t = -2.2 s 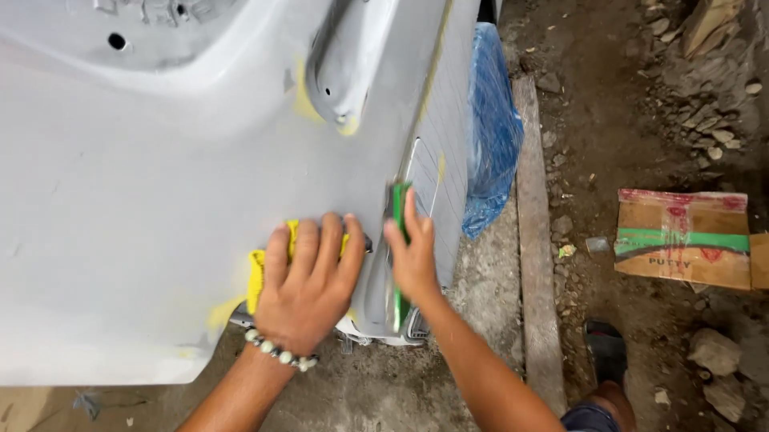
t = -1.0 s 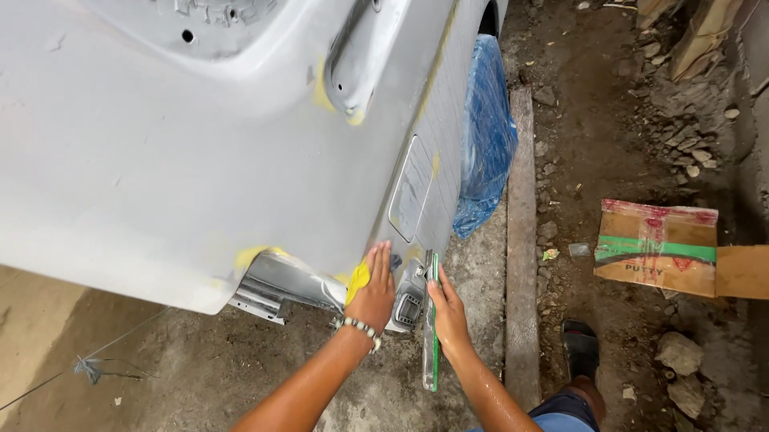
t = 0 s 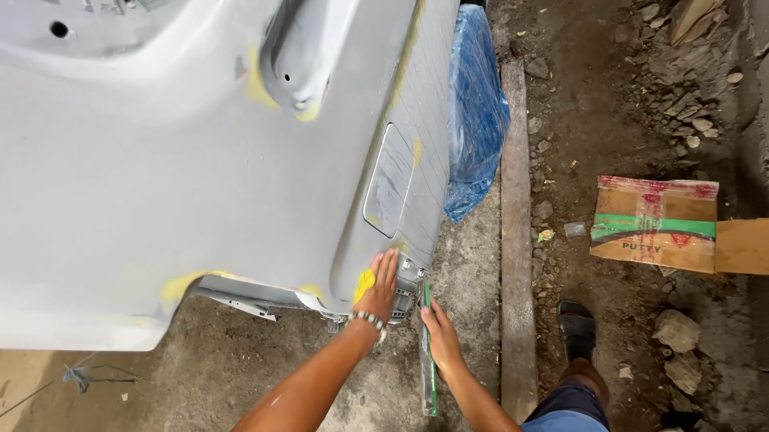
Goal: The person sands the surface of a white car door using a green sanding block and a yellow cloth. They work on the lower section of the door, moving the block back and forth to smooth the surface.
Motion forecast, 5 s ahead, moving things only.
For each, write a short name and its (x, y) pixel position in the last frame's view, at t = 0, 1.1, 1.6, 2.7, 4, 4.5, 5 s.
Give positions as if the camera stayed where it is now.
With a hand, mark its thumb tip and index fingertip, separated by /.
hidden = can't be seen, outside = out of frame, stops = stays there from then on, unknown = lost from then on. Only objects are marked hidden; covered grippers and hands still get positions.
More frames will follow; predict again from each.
green sanding block with sandpaper: (428, 349) (358, 323) (361, 309) (376, 277) (395, 265) (372, 329) (398, 317)
yellow and grey cloth bundle: (367, 284) (294, 288) (294, 282) (297, 292) (303, 289) (301, 289) (316, 290)
left hand: (391, 299)/(394, 270) (347, 290)/(344, 275) (348, 299)/(337, 286) (358, 311)/(344, 298) (358, 303)/(342, 292) (355, 299)/(342, 291) (378, 297)/(359, 283)
right hand: (424, 309)/(431, 296) (357, 275)/(369, 237) (360, 290)/(376, 250) (368, 261)/(391, 229) (392, 230)/(399, 202) (349, 313)/(376, 273) (409, 282)/(409, 243)

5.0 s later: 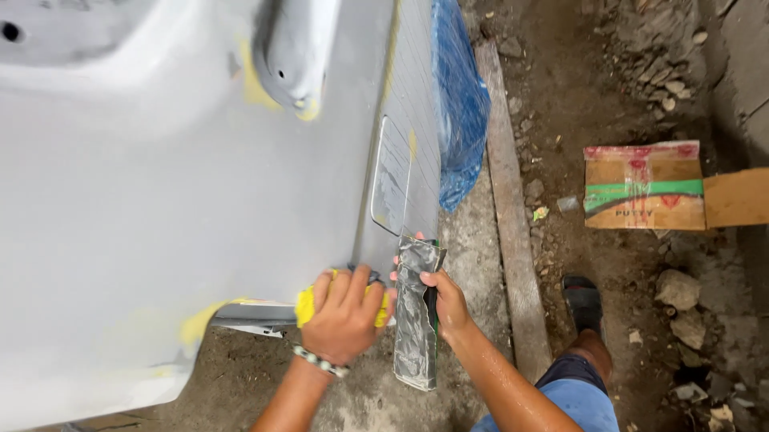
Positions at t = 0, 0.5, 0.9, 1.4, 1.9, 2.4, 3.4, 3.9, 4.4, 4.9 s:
green sanding block with sandpaper: (417, 313) (431, 286) (446, 305) (451, 331) (457, 351) (462, 357) (451, 365) (391, 351) (415, 251) (408, 307)
yellow and grey cloth bundle: (330, 298) (393, 313) (413, 331) (419, 357) (430, 351) (445, 320) (348, 328) (321, 280) (325, 283) (326, 292)
left hand: (397, 296)/(375, 284) (440, 322)/(423, 309) (451, 336)/(435, 324) (457, 363)/(443, 349) (450, 337)/(413, 289) (453, 309)/(420, 285) (402, 338)/(408, 330) (378, 279)/(367, 273) (386, 293)/(371, 284) (386, 287)/(378, 275)
right hand: (424, 276)/(416, 235) (448, 230)/(428, 213) (459, 229)/(419, 252) (448, 278)/(422, 283) (438, 279)/(420, 285) (457, 290)/(437, 293) (447, 303)/(449, 291) (378, 295)/(386, 267) (415, 222)/(426, 209) (405, 263)/(419, 241)

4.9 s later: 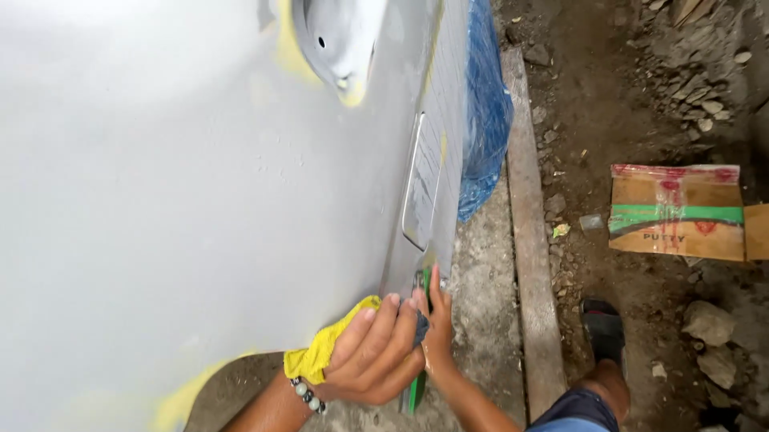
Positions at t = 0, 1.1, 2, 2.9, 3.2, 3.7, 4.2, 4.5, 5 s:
green sanding block with sandpaper: (421, 342) (432, 302) (415, 348) (423, 314) (425, 318) (434, 286) (424, 309) (427, 311) (434, 282)
yellow and grey cloth bundle: (336, 342) (402, 222) (402, 235) (395, 231) (399, 239) (394, 240) (388, 306) (387, 325) (384, 329)
left hand: (412, 341)/(401, 323) (439, 264)/(429, 234) (448, 246)/(425, 224) (439, 252)/(426, 233) (444, 259)/(430, 236) (430, 264)/(424, 236) (425, 311)/(422, 277) (426, 323)/(420, 293) (415, 327)/(414, 292)
right hand: (420, 291)/(436, 266) (454, 238)/(426, 241) (439, 220)/(421, 224) (432, 260)/(441, 247) (446, 253)/(425, 250) (438, 239)/(447, 236) (423, 264)/(438, 250) (429, 254)/(444, 240) (434, 243)/(448, 230)

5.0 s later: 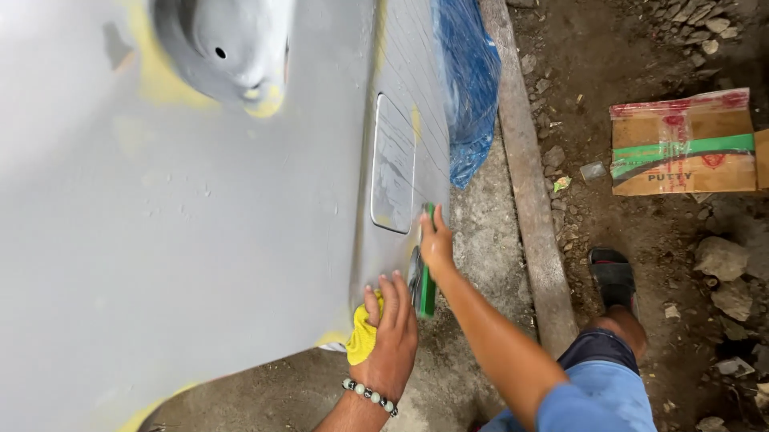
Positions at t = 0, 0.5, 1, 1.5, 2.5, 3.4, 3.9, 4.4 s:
green sanding block with sandpaper: (425, 264) (415, 320) (418, 367) (412, 315) (432, 292) (437, 276) (429, 286) (440, 256)
yellow and grey cloth bundle: (364, 330) (347, 326) (351, 325) (337, 338) (341, 338) (364, 309) (368, 313) (374, 304)
left hand: (398, 324)/(393, 286) (395, 321)/(392, 282) (404, 321)/(409, 288) (391, 327)/(398, 292) (397, 322)/(397, 281) (409, 299)/(409, 264) (416, 300)/(413, 262) (417, 296)/(418, 260)
right hand: (420, 222)/(435, 205) (411, 273)/(427, 247) (414, 318)/(430, 286) (410, 272)/(427, 247) (426, 239)/(441, 224) (429, 227)/(444, 217) (426, 228)/(441, 211) (436, 212)/(445, 204)

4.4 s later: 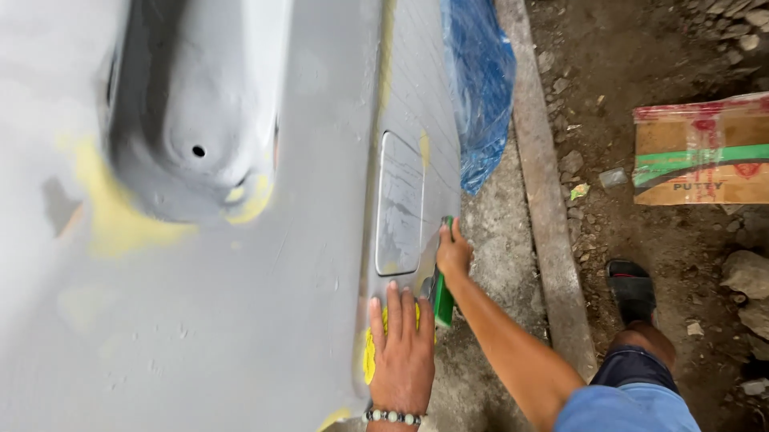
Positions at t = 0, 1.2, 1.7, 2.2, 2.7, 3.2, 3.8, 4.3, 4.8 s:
green sanding block with sandpaper: (443, 276) (434, 288) (447, 291) (419, 304) (432, 310) (422, 357) (500, 357) (527, 378) (496, 371)
yellow and grey cloth bundle: (375, 342) (388, 339) (389, 345) (380, 358) (362, 396) (355, 397) (411, 281) (490, 334) (482, 321)
left hand: (417, 333)/(418, 298) (424, 341)/(428, 305) (429, 342)/(431, 308) (423, 360)/(426, 325) (407, 402)/(413, 359) (408, 382)/(412, 346) (439, 279)/(431, 248) (494, 348)/(501, 322) (495, 310)/(485, 316)
right hand: (439, 233)/(449, 223) (436, 251)/(449, 234) (442, 247)/(455, 235) (416, 291)/(434, 263) (426, 266)/(444, 242) (408, 312)/(428, 278) (495, 299)/(501, 278) (521, 317)/(507, 333) (482, 329)/(470, 323)

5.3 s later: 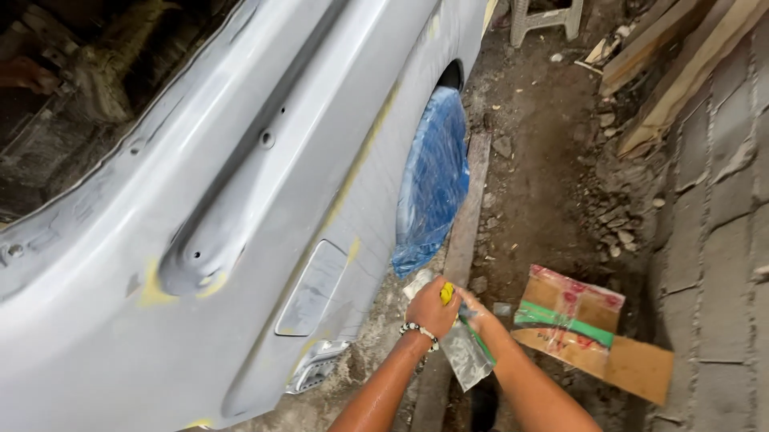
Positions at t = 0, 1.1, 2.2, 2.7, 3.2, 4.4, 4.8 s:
green sanding block with sandpaper: (458, 336) (464, 389) (525, 347) (470, 394) (458, 425) (440, 289) (471, 241)
yellow and grey cloth bundle: (447, 294) (421, 366) (496, 335) (426, 392) (405, 395) (390, 265) (429, 217)
left hand: (459, 293)/(448, 290) (406, 366)/(400, 354) (482, 344)/(462, 331) (426, 392)/(411, 389) outside (265, 257)/(172, 276) (312, 234)/(243, 236)
right hand: (446, 287)/(434, 286) (430, 329)/(418, 354) (492, 296)/(481, 317) (432, 345)/(430, 361) (416, 369)/(396, 373) (406, 232)/(376, 252) (443, 181)/(413, 204)

